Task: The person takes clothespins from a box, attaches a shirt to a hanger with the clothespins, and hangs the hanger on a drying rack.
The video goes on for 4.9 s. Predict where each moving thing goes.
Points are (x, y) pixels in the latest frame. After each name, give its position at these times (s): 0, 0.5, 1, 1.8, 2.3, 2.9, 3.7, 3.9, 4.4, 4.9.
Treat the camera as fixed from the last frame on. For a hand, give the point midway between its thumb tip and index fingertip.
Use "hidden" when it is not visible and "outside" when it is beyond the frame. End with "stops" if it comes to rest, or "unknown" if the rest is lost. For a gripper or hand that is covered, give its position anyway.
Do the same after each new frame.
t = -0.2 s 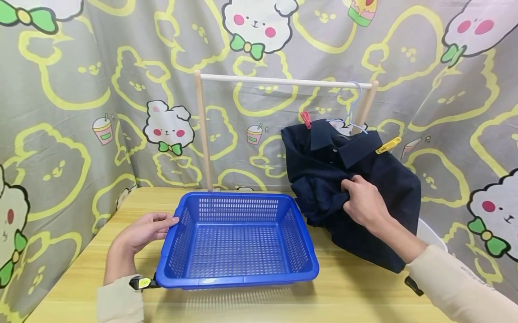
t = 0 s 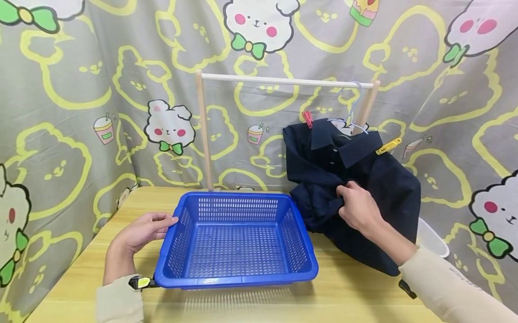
blue plastic basket: (236, 240) (236, 241) (236, 241) (237, 241) (237, 241) (239, 240) (255, 237) (256, 237) (254, 235) (251, 235)
left hand: (176, 224) (176, 225) (176, 226) (176, 225) (176, 226) (179, 225) (195, 222) (197, 222) (193, 218) (192, 213)
right hand: (344, 201) (331, 210) (324, 224) (326, 231) (323, 216) (305, 228) (320, 226) (321, 226) (319, 225) (316, 226)

